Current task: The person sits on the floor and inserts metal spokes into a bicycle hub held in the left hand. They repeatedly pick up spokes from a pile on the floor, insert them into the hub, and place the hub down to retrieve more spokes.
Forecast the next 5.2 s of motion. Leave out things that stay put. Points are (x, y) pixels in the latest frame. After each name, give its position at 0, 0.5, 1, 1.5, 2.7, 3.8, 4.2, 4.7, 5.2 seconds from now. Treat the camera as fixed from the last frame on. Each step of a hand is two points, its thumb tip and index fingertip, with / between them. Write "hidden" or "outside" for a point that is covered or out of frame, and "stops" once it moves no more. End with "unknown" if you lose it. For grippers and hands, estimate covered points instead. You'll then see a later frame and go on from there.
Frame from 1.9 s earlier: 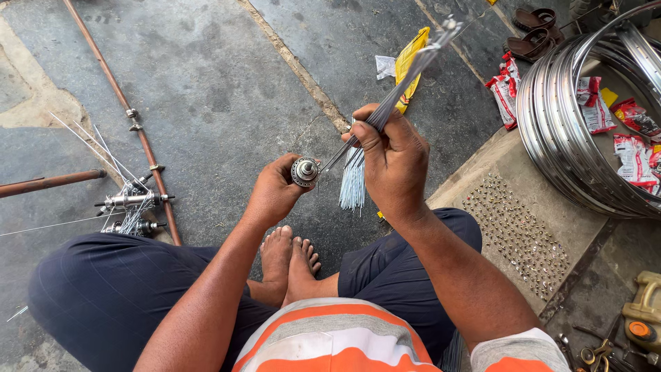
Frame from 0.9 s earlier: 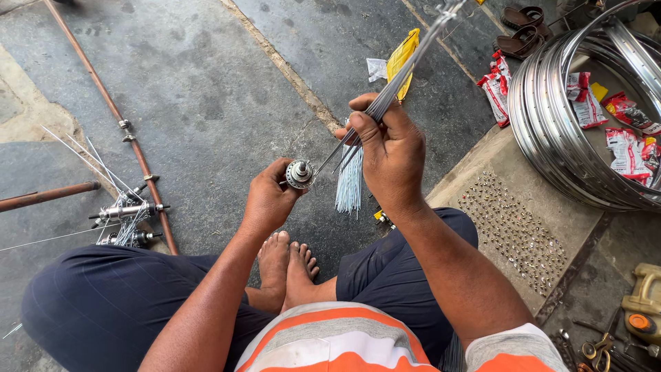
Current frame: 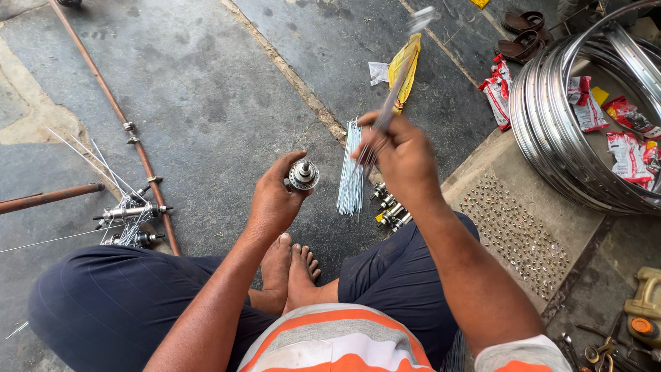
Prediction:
bunch of metal spokes: (388, 106) (389, 99) (294, 120) (394, 101) (406, 214) (404, 100) (293, 148) (409, 94) (398, 89)
left hand: (312, 191)/(304, 157) (315, 189)/(305, 163) (320, 195)/(308, 166) (317, 186)/(300, 168) (317, 191)/(298, 173) stops
right hand: (364, 131)/(359, 125) (358, 115)/(356, 106) (305, 147)/(321, 141) (373, 115)/(363, 118) (394, 177)/(386, 181) (370, 124)/(364, 122) (332, 179)/(336, 169) (366, 123)/(360, 120) (354, 125)/(350, 122)

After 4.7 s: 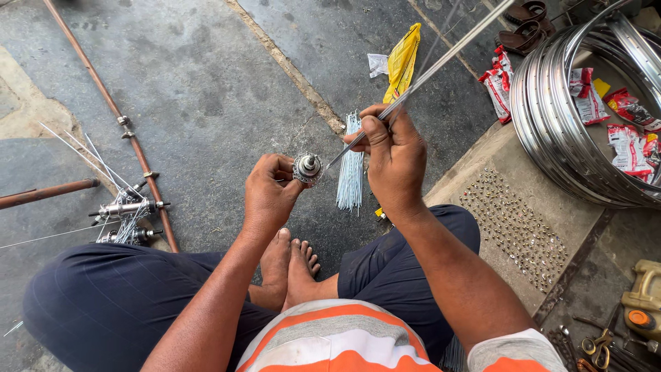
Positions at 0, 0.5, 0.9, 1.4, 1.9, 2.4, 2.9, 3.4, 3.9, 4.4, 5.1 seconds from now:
bunch of metal spokes: (411, 90) (399, 85) (370, 108) (381, 117) (398, 95) (354, 168) (385, 99) (373, 107) (393, 110) (417, 113) (313, 190)
right hand: (367, 119)/(361, 116) (354, 121)/(350, 119) (346, 118)/(346, 119) (363, 132)/(356, 135) (358, 121)/(352, 119) (342, 176)/(339, 181) (346, 137)/(338, 136) (335, 137)/(329, 135) (354, 167)/(329, 172) (357, 140)/(339, 134) (325, 155)/(327, 126)

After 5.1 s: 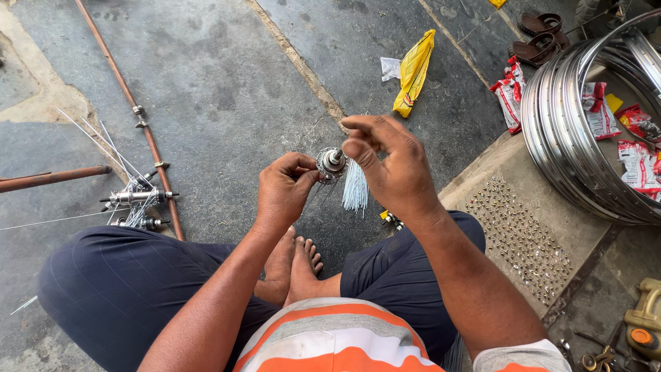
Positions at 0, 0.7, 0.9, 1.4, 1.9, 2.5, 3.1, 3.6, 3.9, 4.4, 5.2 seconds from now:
silver bicycle hub: (332, 161) (352, 164) (344, 150) (324, 115) (225, 98) (144, 204) (149, 193) stops
silver bicycle hub: (388, 186) (388, 186) (388, 186) (388, 186) (388, 186) (388, 186) (388, 186) (382, 182) (378, 154) (296, 179) (307, 181)
bunch of metal spokes: (326, 186) (338, 192) (344, 189) (345, 151) (164, 130) (70, 281) hidden hidden hidden hidden hidden
left hand: (319, 172)/(315, 169) (338, 159)/(338, 153) (351, 155)/(347, 145) (362, 170)/(337, 123) (149, 141)/(147, 145) (109, 245)/(114, 238) unknown
right hand: (344, 149)/(346, 122) (368, 163)/(372, 149) (352, 147)/(353, 135) (367, 95)/(357, 89) (255, 58)/(244, 59) (231, 114)/(232, 102) (483, 174)/(480, 166) (398, 168)/(388, 167) (391, 162)/(388, 151) (361, 136)/(382, 134) (380, 145)/(385, 149)

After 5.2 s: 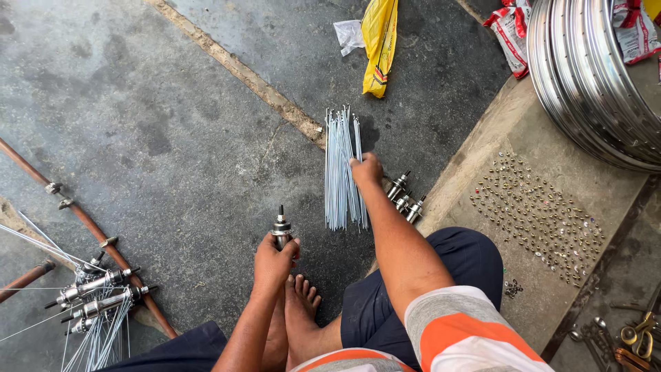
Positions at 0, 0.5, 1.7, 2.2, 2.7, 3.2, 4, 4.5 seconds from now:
silver bicycle hub: (282, 229) (280, 232) (256, 250) (278, 266) (265, 259) (282, 269) (267, 265) (269, 271)
bunch of metal spokes: (358, 155) (382, 155) (317, 212) (306, 223) (295, 222) (308, 225) (381, 234) (362, 241)
left hand: (297, 240)/(291, 242) (296, 241)/(289, 242) (281, 241)/(274, 235) (302, 259)/(300, 242) (297, 253)/(293, 238) (302, 262)/(296, 245) (286, 258)/(285, 239) (287, 264)/(287, 244)
right hand: (355, 160)/(362, 161) (376, 148)/(376, 150) (316, 219)/(309, 218) (300, 248)/(296, 244) (301, 243)/(303, 243) (305, 245)/(301, 244) (327, 264)/(324, 250) (313, 269)/(313, 256)

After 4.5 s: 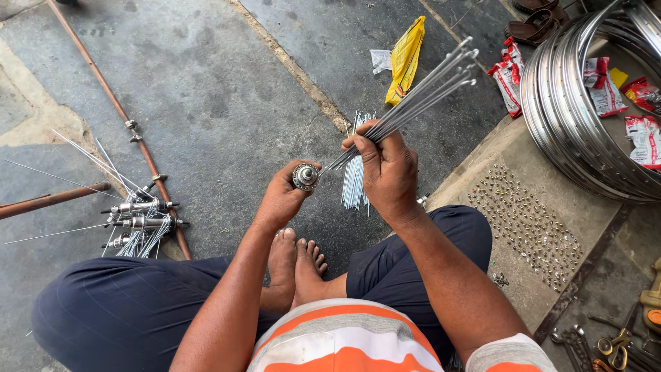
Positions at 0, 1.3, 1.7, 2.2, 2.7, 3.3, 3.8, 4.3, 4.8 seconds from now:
silver bicycle hub: (305, 177) (309, 172) (314, 177) (318, 171) (316, 169) (325, 172) stops
bunch of metal spokes: (398, 117) (386, 103) (309, 125) (329, 134) (340, 123) (403, 98) (368, 125) (421, 103) (407, 99)
left hand: (315, 186)/(319, 168) (322, 181)/(321, 165) (319, 187)/(318, 168) (324, 187)/(322, 171) (324, 185)/(325, 172) (330, 186)/(325, 170) stops
right hand: (357, 137)/(358, 131) (349, 134)/(350, 129) (325, 160)/(333, 151) (340, 173)/(338, 170) (348, 155)/(343, 156) (378, 123)/(374, 118) (351, 134)/(351, 131) (380, 137)/(378, 127) (360, 134)/(362, 125)

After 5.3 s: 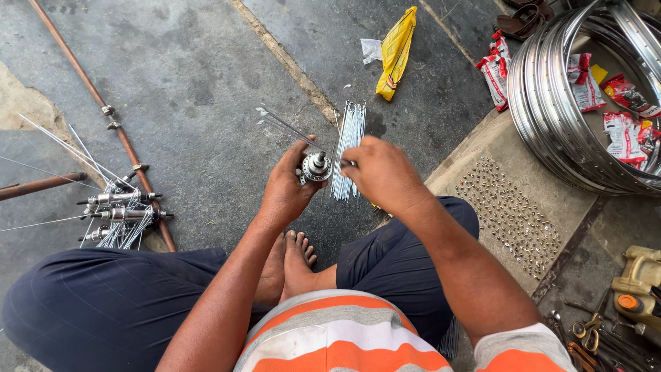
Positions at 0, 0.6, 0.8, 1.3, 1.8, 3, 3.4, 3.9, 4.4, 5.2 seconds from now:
bunch of metal spokes: (308, 141) (409, 94) (418, 95) (313, 148) (421, 93) (427, 91) (411, 87) (382, 162) (411, 96) (437, 102)
left hand: (330, 181)/(314, 144) (331, 185)/(318, 156) (330, 184)/(319, 156) (332, 184)/(318, 161) stops
right hand: (338, 169)/(343, 159) (366, 128)/(367, 120) (370, 126)/(370, 118) (344, 173)/(347, 164) (371, 124)/(371, 116) (380, 118)/(380, 109) (361, 122)/(362, 115) (357, 163)/(358, 158) (372, 122)/(367, 116) (391, 124)/(374, 117)

